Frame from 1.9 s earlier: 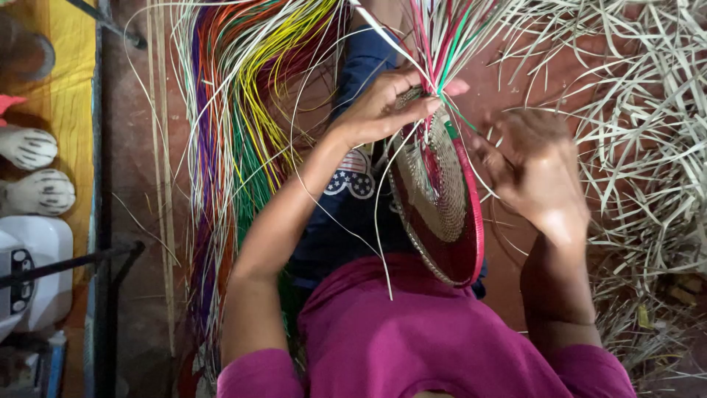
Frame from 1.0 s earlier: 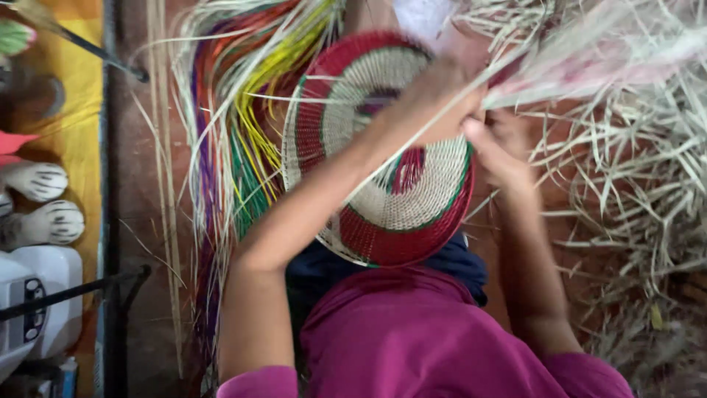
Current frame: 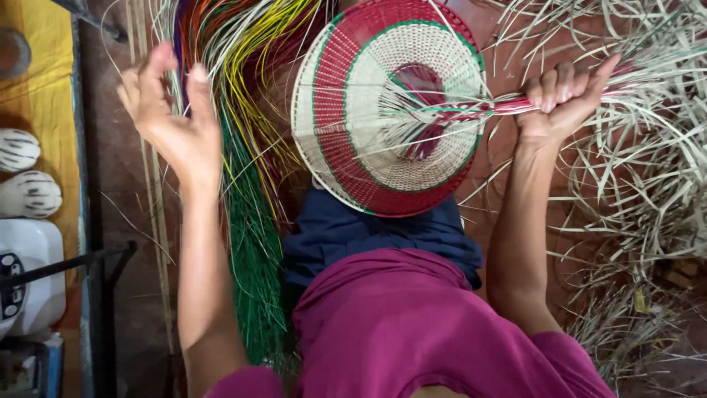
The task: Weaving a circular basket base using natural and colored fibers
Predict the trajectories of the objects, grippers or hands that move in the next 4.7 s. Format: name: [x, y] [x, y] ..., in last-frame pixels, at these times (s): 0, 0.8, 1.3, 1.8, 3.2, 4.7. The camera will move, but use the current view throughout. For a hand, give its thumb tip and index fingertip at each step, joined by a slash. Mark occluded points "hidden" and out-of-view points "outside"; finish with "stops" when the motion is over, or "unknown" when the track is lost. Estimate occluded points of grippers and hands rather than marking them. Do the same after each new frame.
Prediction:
round red and cream woven piece with fiber tail: [398, 108] [331, 147] [339, 154] [321, 162] [298, 118] [320, 152]
left hand: [203, 69]/[189, 61] [457, 138]/[437, 117] [462, 141]/[459, 130] [445, 122]/[439, 121] [458, 78]/[434, 80] [474, 119]/[462, 109]
right hand: [616, 68]/[575, 103] [549, 68]/[513, 123] [610, 87]/[545, 129] [543, 115]/[516, 63] [489, 129]/[487, 120] [530, 138]/[513, 134]

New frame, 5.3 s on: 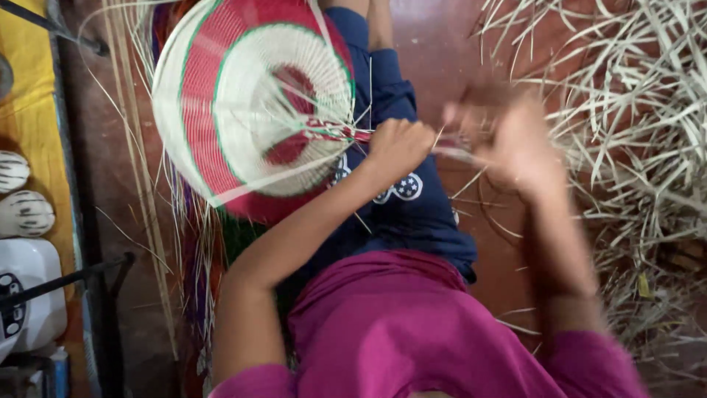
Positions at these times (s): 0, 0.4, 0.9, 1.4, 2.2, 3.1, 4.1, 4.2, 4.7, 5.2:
round red and cream woven piece with fiber tail: [271, 113] [304, 165] [308, 135] [298, 183] [314, 197] [311, 195] [309, 192] stops
left hand: [423, 139]/[421, 148] [428, 78]/[415, 89] [442, 151]/[438, 156] [422, 105]/[412, 118] [440, 106]/[428, 99] [407, 98]/[424, 94] [418, 116]/[418, 97] [419, 116]/[419, 99] [413, 122]/[419, 104] [415, 123]/[420, 108]
right hand: [451, 117]/[450, 125] [457, 163]/[444, 183] [475, 104]/[476, 106] [458, 132]/[446, 156] [431, 136]/[422, 150] [487, 145]/[496, 122] [422, 142]/[420, 145] stops

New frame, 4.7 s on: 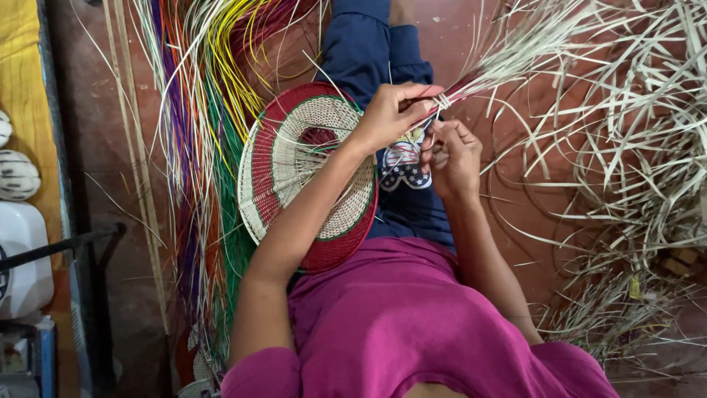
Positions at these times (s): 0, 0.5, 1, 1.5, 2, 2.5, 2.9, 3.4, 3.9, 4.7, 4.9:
left hand: [434, 105]/[442, 86] [436, 107]/[443, 91] [434, 104]/[438, 85] [431, 107]/[439, 106] [430, 123]/[429, 103] [427, 129]/[419, 117] [429, 131]/[419, 120] [445, 161]/[440, 147] [443, 143]/[439, 128] [452, 144]/[447, 106] [442, 121]/[452, 104]
right hand: [436, 124]/[433, 131] [437, 123]/[433, 129] [439, 118]/[437, 126] [441, 118]/[438, 127] [445, 117]/[443, 122] [471, 125]/[441, 133] [463, 114]/[452, 125] [424, 107]/[408, 119] [449, 127]/[452, 142] [445, 82]/[433, 90] [464, 73]/[452, 71]

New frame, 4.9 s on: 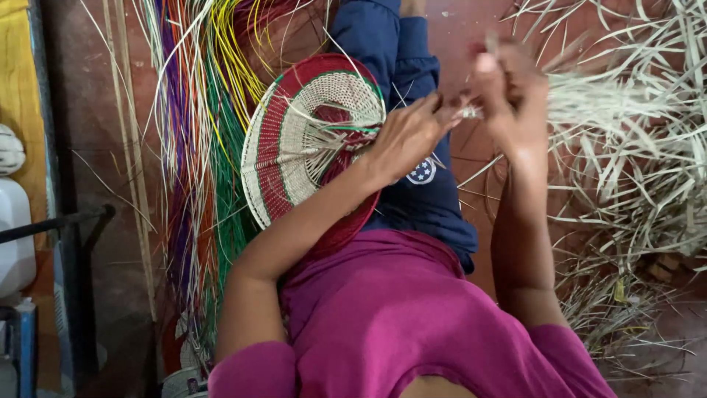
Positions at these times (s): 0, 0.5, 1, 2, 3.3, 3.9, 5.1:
round red and cream woven piece with fiber tail: [318, 153] [333, 153] [334, 145] [331, 145] [329, 147] [333, 152] [322, 150]
left hand: [450, 117]/[462, 101] [469, 101]/[475, 90] [463, 88]/[478, 76] [449, 74]/[457, 48] [456, 88]/[466, 65] [462, 101]/[475, 78] [448, 130]/[437, 127]
right hand: [483, 67]/[469, 65] [465, 109]/[468, 94] [560, 146]/[544, 138] [433, 124]/[434, 119] [464, 91]/[458, 101] [474, 91]/[502, 71] outside/[702, 99]

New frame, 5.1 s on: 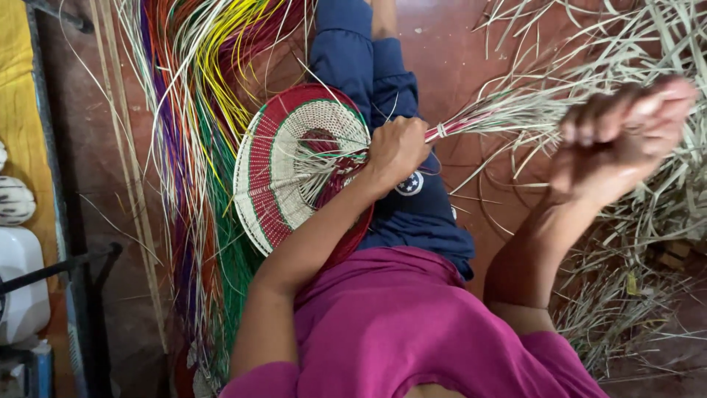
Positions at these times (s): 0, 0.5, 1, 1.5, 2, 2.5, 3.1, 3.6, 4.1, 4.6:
round red and cream woven piece with fiber tail: [312, 171] [318, 171] [343, 132] [225, 173] [245, 191] stops
left hand: [431, 140]/[420, 138] [449, 152]/[431, 151] [491, 124]/[484, 124] [346, 148]/[346, 146] [406, 153]/[398, 144] [444, 138]/[412, 155] [451, 123]/[416, 139] [427, 110]/[411, 128] [444, 123]/[403, 129] [450, 102]/[420, 128]
right hand: [666, 100]/[654, 90] [688, 110]/[668, 132] [501, 176]/[510, 149] [499, 89]/[470, 110] [451, 105]/[424, 114] [634, 115]/[612, 99] [486, 102]/[480, 105] [546, 92]/[527, 88] [476, 104]/[473, 104] [537, 118]/[535, 121]

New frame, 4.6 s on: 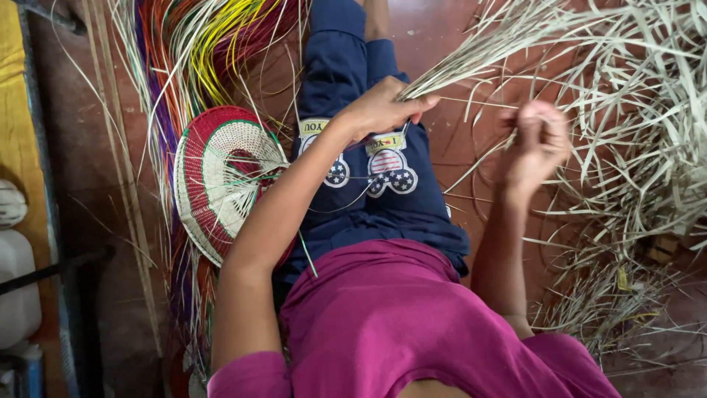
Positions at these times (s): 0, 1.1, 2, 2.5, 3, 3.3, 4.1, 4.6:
left hand: [440, 95]/[411, 122] [449, 118]/[424, 134] [445, 111]/[440, 101] [451, 87]/[447, 128] [458, 109]/[438, 154] [440, 105]/[441, 114] [434, 94]/[454, 74] [431, 86]/[448, 67]
right hand: [525, 110]/[523, 113] [437, 186]/[430, 171] [467, 115]/[455, 136] [467, 109]/[467, 97] [452, 108]/[462, 86] [439, 119]/[447, 122] [454, 107]/[462, 93] [430, 105]/[428, 114]

